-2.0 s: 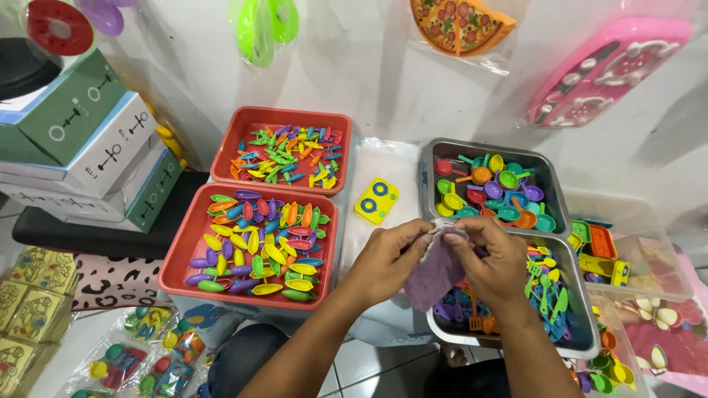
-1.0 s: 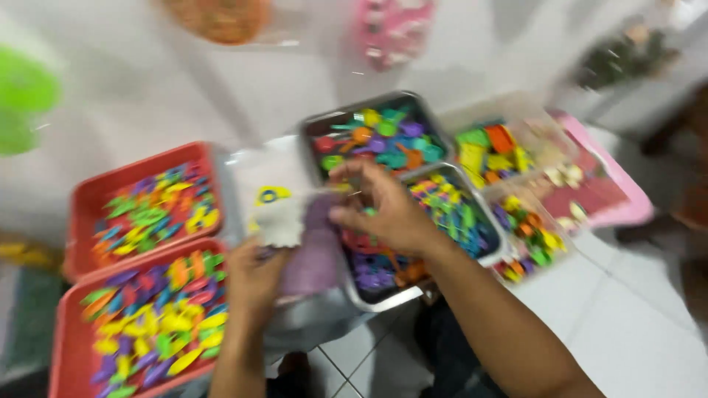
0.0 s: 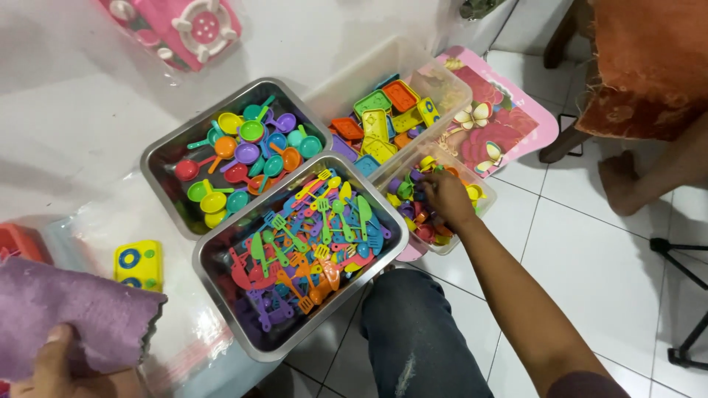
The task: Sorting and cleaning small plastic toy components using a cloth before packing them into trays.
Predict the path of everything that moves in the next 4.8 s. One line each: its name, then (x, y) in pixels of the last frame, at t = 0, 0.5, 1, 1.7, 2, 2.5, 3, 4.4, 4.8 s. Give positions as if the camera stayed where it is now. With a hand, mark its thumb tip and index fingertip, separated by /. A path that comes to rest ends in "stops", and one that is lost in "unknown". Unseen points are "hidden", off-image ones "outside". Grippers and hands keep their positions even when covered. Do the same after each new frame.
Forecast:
purple and grey cloth: (77, 315) (74, 309) (176, 284) (60, 345) (18, 369) (73, 347) (113, 312) (97, 325) (82, 336)
purple toy cup: hidden hidden (284, 248) (86, 327) (128, 281) (122, 312) (107, 334) (104, 316) (113, 312)
left hand: (53, 340)/(42, 317) (55, 330)/(47, 311) (161, 306)/(177, 303) (57, 345)/(85, 380) (6, 384)/(35, 373) (79, 368)/(9, 321) (86, 326)/(101, 301) (98, 330)/(106, 352) (79, 333)/(88, 364)
right hand: (427, 188)/(422, 183) (429, 196)/(428, 189) (301, 254)/(297, 223) (97, 345)/(66, 311) (127, 300)/(111, 271) (143, 329)/(97, 299) (124, 338)/(79, 330) (122, 328)/(75, 306) (131, 328)/(89, 303)

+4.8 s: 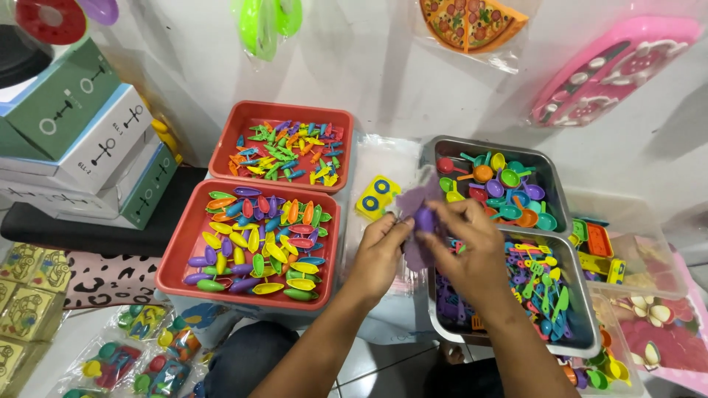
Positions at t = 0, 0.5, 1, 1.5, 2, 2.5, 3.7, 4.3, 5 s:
purple and grey cloth: (415, 219) (419, 227) (421, 223) (420, 209) (425, 231) (425, 247) (427, 247) (426, 243) (425, 224)
purple toy cup: (426, 220) (439, 210) (446, 208) (434, 215) (443, 209) (444, 224) (438, 229) (438, 219) (429, 230)
left hand: (410, 216)/(404, 236) (410, 210)/(406, 224) (411, 215)/(410, 242) (406, 216)/(423, 230) (407, 222)/(427, 224) (418, 231)/(427, 219) (396, 224)/(409, 216) (402, 221)/(414, 212) (429, 231)/(431, 203)
right hand: (420, 236)/(424, 205) (432, 230)/(445, 185) (432, 218)/(450, 191) (418, 229)/(440, 205) (423, 225)/(444, 193) (430, 246)/(440, 213) (424, 248)/(432, 226) (424, 246)/(453, 220) (426, 243)/(447, 210)

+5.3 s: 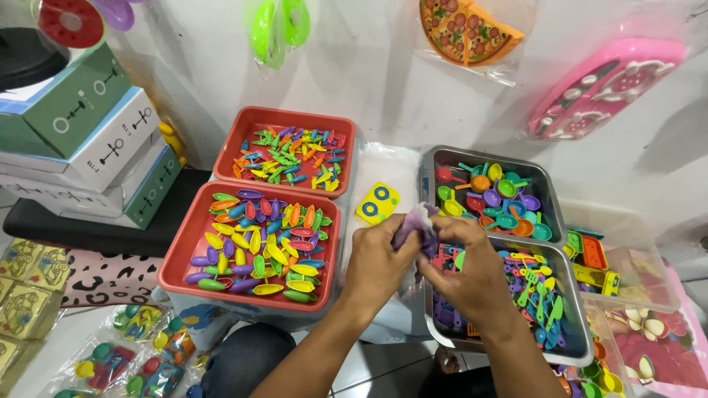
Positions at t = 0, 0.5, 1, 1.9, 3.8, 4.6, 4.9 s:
purple and grey cloth: (418, 228) (414, 231) (413, 244) (413, 224) (358, 208) (367, 200) (373, 200)
purple toy cup: (429, 238) (432, 231) (431, 227) (427, 228) (397, 233) stops
left hand: (415, 239)/(417, 225) (408, 236)/(413, 228) (412, 241)/(415, 223) (414, 236)/(411, 219) (323, 174)/(334, 183) (367, 187)/(358, 186) (372, 187)/(360, 187)
right hand: (418, 250)/(443, 233) (428, 245)/(467, 207) (430, 236)/(438, 218) (420, 238)/(426, 219) unknown

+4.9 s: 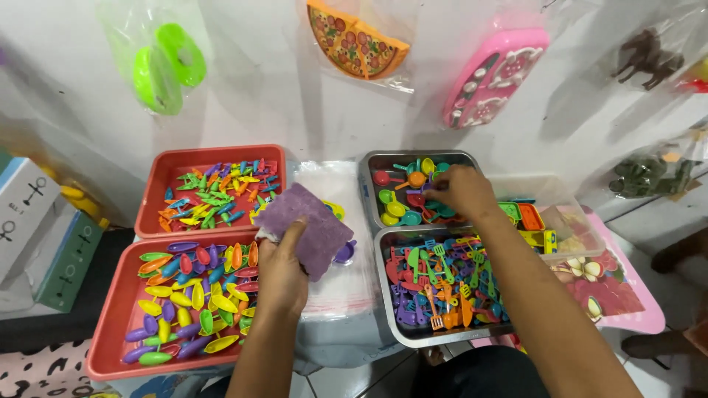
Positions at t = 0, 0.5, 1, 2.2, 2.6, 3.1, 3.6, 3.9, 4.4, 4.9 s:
purple and grey cloth: (308, 227) (305, 228) (330, 236) (373, 225) (365, 246) (393, 271) (356, 237) (353, 239) (337, 235) (378, 261)
teal toy pan: hidden hidden (384, 208) (385, 221) (373, 236) (368, 243) (363, 251) (352, 231) (335, 227) (391, 215)
left hand: (302, 215)/(294, 216) (301, 216)/(295, 218) (321, 222)/(328, 229) (343, 237)/(363, 204) (359, 248)/(360, 232) (379, 265)/(383, 256) (358, 238)/(347, 224) (346, 238)/(356, 243) (336, 239)/(345, 245) (391, 253)/(375, 275)
right hand: (429, 197)/(434, 191) (437, 208)/(433, 200) (402, 224)/(400, 213) (389, 234)/(381, 236) (383, 241)/(377, 249) (405, 262)/(402, 267) (371, 255)/(368, 248) (371, 254)/(364, 241) (363, 254)/(361, 244) (394, 237)/(386, 230)

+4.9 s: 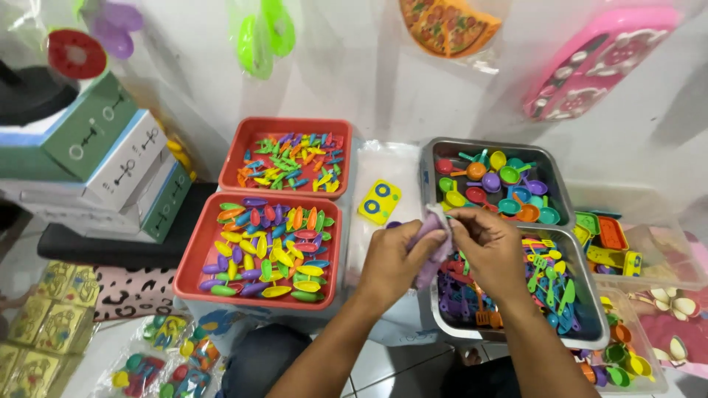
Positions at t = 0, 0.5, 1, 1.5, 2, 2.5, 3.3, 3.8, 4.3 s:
purple and grey cloth: (431, 243) (384, 207) (350, 197) (357, 189) (358, 188) (354, 188) (410, 217) (438, 254) (447, 247)
teal toy pan: (452, 198) (514, 194) (392, 200) hidden hidden hidden (383, 191) stops
orange toy utensil set: (494, 305) (494, 305) (494, 305) (494, 305) (494, 305) (494, 291) (437, 245) (463, 237) (480, 244)
left hand: (446, 237)/(426, 257) (380, 196)/(391, 208) (351, 185)/(347, 183) (343, 172)/(344, 167) (298, 182)/(340, 160) (349, 181)/(349, 179) (423, 226)/(424, 205) (403, 248)/(438, 242) (431, 246)/(435, 255)
right hand: (451, 224)/(444, 216) (518, 192)/(517, 182) (403, 189)/(402, 186) (488, 201)/(488, 201) (489, 270)/(494, 254) (482, 297)/(488, 270) (453, 215)/(461, 207) (453, 228)/(455, 211) (460, 230)/(458, 215)

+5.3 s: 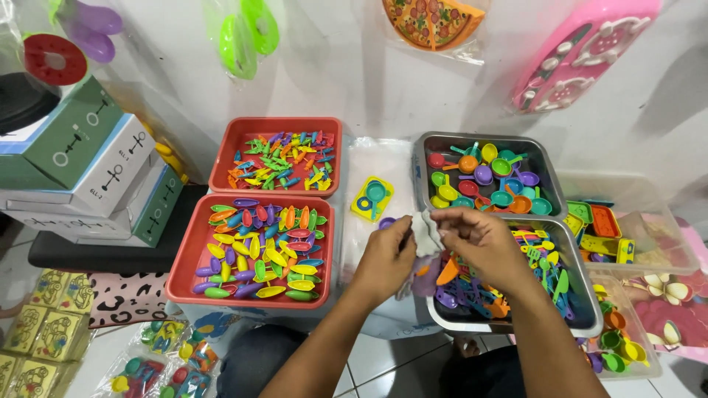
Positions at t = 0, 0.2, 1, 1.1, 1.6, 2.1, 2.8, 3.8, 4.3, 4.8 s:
purple and grey cloth: (426, 250) (425, 240) (400, 218) (404, 221) (396, 216) (366, 201) (400, 227) (401, 221) (396, 226) (383, 217)
orange toy utensil set: (444, 260) (442, 253) (451, 219) (454, 214) (460, 232) (484, 206) (426, 218) (448, 208) (427, 203) (429, 207)
left hand: (412, 239)/(419, 239) (406, 233)/(420, 224) (383, 215)/(395, 208) (379, 210)/(399, 208) (325, 199)/(375, 187) (362, 195)/(367, 202) (414, 227)/(409, 230) (377, 203)/(391, 211) (408, 227)/(409, 215) (403, 211)/(400, 199)
right hand: (443, 238)/(431, 222) (448, 233)/(441, 226) (473, 208)/(474, 199) (478, 204)/(482, 196) (470, 217)/(470, 205) (508, 195)/(512, 185) (432, 220)/(442, 212) (458, 215)/(456, 212) (420, 234)/(425, 222) (413, 240)/(421, 217)

